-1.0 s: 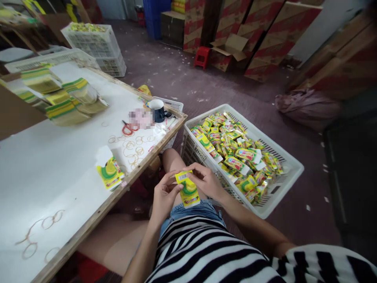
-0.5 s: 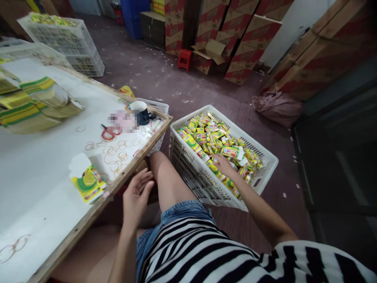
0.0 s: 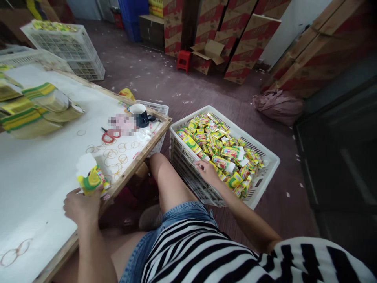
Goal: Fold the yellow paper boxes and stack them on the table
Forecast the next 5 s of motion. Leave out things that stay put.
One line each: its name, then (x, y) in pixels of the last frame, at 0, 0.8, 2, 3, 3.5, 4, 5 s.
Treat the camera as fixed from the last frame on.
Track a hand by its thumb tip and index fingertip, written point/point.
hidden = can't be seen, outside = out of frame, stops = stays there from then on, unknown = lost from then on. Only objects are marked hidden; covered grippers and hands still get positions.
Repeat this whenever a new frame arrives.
yellow paper box: (90, 179) (83, 182) (83, 191) (153, 182) (169, 198) (170, 190) (173, 188)
left hand: (103, 185)/(81, 189) (88, 192)/(81, 198) (77, 189)/(89, 188) (150, 185)/(136, 176) (163, 198)/(155, 180) (167, 192)/(162, 177) (172, 189)/(165, 174)
right hand: (198, 166)/(194, 165) (168, 177)/(164, 179) (77, 190)/(80, 176) (155, 176)/(155, 172) (165, 181)/(166, 183) (171, 185)/(167, 174) (171, 186)/(171, 172)

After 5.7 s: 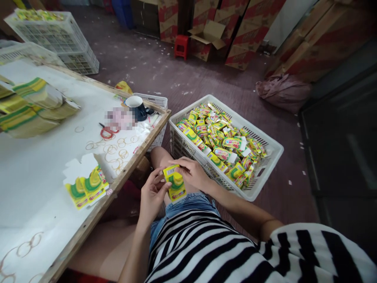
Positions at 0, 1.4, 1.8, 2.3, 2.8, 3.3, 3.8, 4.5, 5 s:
yellow paper box: hidden (69, 196) (86, 188) (135, 195) (143, 184) (153, 196) (151, 189) (155, 185) (169, 179)
left hand: (173, 183)/(166, 169) (76, 198)/(63, 202) (87, 198)/(77, 200) (131, 197)/(141, 187) (140, 186)/(136, 179) (149, 198)/(140, 183) (151, 191)/(144, 177) (154, 189)/(147, 174) (167, 180)/(158, 164)
right hand: (174, 170)/(166, 165) (175, 158)/(170, 157) (125, 187)/(108, 179) (126, 190)/(128, 179) (145, 180)/(145, 170) (150, 178)/(151, 183) (155, 180)/(149, 172) (156, 181)/(150, 169) (165, 170)/(160, 164)

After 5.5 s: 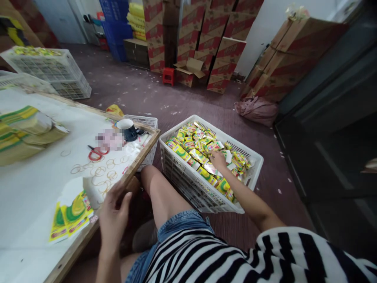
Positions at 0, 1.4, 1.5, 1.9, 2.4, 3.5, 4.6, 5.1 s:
yellow paper box: hidden (139, 201) (138, 201) (144, 208) (143, 206) (158, 218) (156, 206) (238, 158)
left hand: (128, 192)/(120, 184) (136, 205)/(139, 203) (137, 205)/(141, 203) (149, 212)/(157, 206) (140, 208)/(147, 200) (153, 219)/(142, 195) (154, 204)/(147, 192) (140, 194)/(133, 184)
right hand: (211, 153)/(208, 152) (143, 207)/(135, 195) (144, 205)/(138, 194) (141, 204)/(146, 197) (147, 199)/(149, 188) (156, 196)/(159, 203) (157, 191)/(153, 191) (234, 155)/(235, 153)

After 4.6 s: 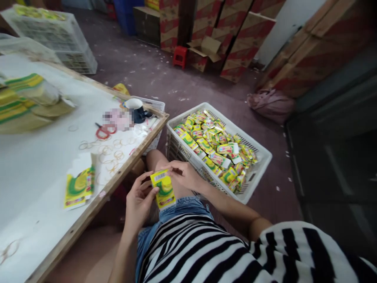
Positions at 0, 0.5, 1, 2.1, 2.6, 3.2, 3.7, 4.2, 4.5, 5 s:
yellow paper box: (163, 189) (247, 153) hidden hidden hidden hidden hidden hidden hidden hidden
stack of flat yellow box blanks: (80, 185) (80, 185) (80, 185) (89, 184) (90, 184) (69, 181) (91, 198) (81, 219) (78, 190) (73, 194)
left hand: (162, 187)/(155, 174) (148, 176)/(141, 166) unknown
right hand: (165, 175)/(161, 174) (244, 149)/(245, 147) (233, 155)/(237, 150) (111, 196)/(101, 179) (109, 194)/(108, 196) (103, 195)/(105, 203) (111, 152)/(119, 157) (108, 127)/(109, 132) (107, 151)/(109, 150) (113, 154)/(109, 151)

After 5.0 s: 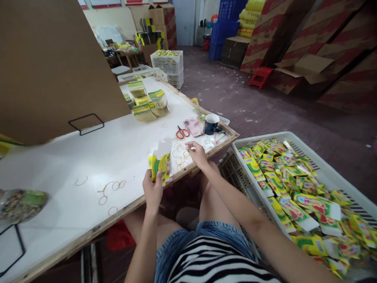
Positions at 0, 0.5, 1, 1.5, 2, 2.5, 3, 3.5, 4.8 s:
yellow paper box: (160, 167) (170, 170) (178, 175) (186, 191) (192, 188) (198, 197) (199, 193) (203, 198) (336, 206)
stack of flat yellow box blanks: (159, 164) (159, 162) (159, 162) (159, 162) (159, 162) (159, 162) (159, 162) (159, 162) (168, 155)
left hand: (160, 171)/(158, 176) (171, 175)/(169, 175) (181, 178)/(178, 177) (181, 183)/(186, 183) (188, 187)/(178, 173) (194, 195)/(188, 176) (197, 193)/(195, 178) (200, 191)/(197, 179) (172, 152)/(155, 147)
right hand: (187, 148)/(185, 144) (188, 150)/(186, 149) (179, 173)/(174, 166) (186, 178)/(187, 169) (194, 180)/(192, 169) (200, 179)/(196, 178) (202, 187)/(199, 178) (205, 182)/(202, 178) (331, 215)/(326, 211)

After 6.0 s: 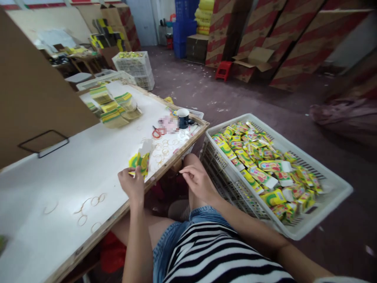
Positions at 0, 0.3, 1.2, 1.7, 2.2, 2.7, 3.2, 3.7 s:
yellow paper box: (139, 164) (174, 172) (195, 176) (203, 189) (202, 182) (202, 183) (213, 170) (270, 151)
left hand: (139, 168)/(138, 171) (170, 176)/(167, 180) (195, 178)/(182, 163) (200, 187)/(193, 168) (202, 185)/(200, 169) (203, 186)/(199, 170) (207, 174)/(199, 160) (154, 158)/(148, 152)
right hand: (184, 175)/(179, 173) (174, 177)/(171, 164) (198, 171)/(198, 160) (204, 173)/(203, 174) (204, 179)/(201, 170) (202, 181)/(199, 170) (217, 164)/(215, 157) (269, 150)/(269, 148)

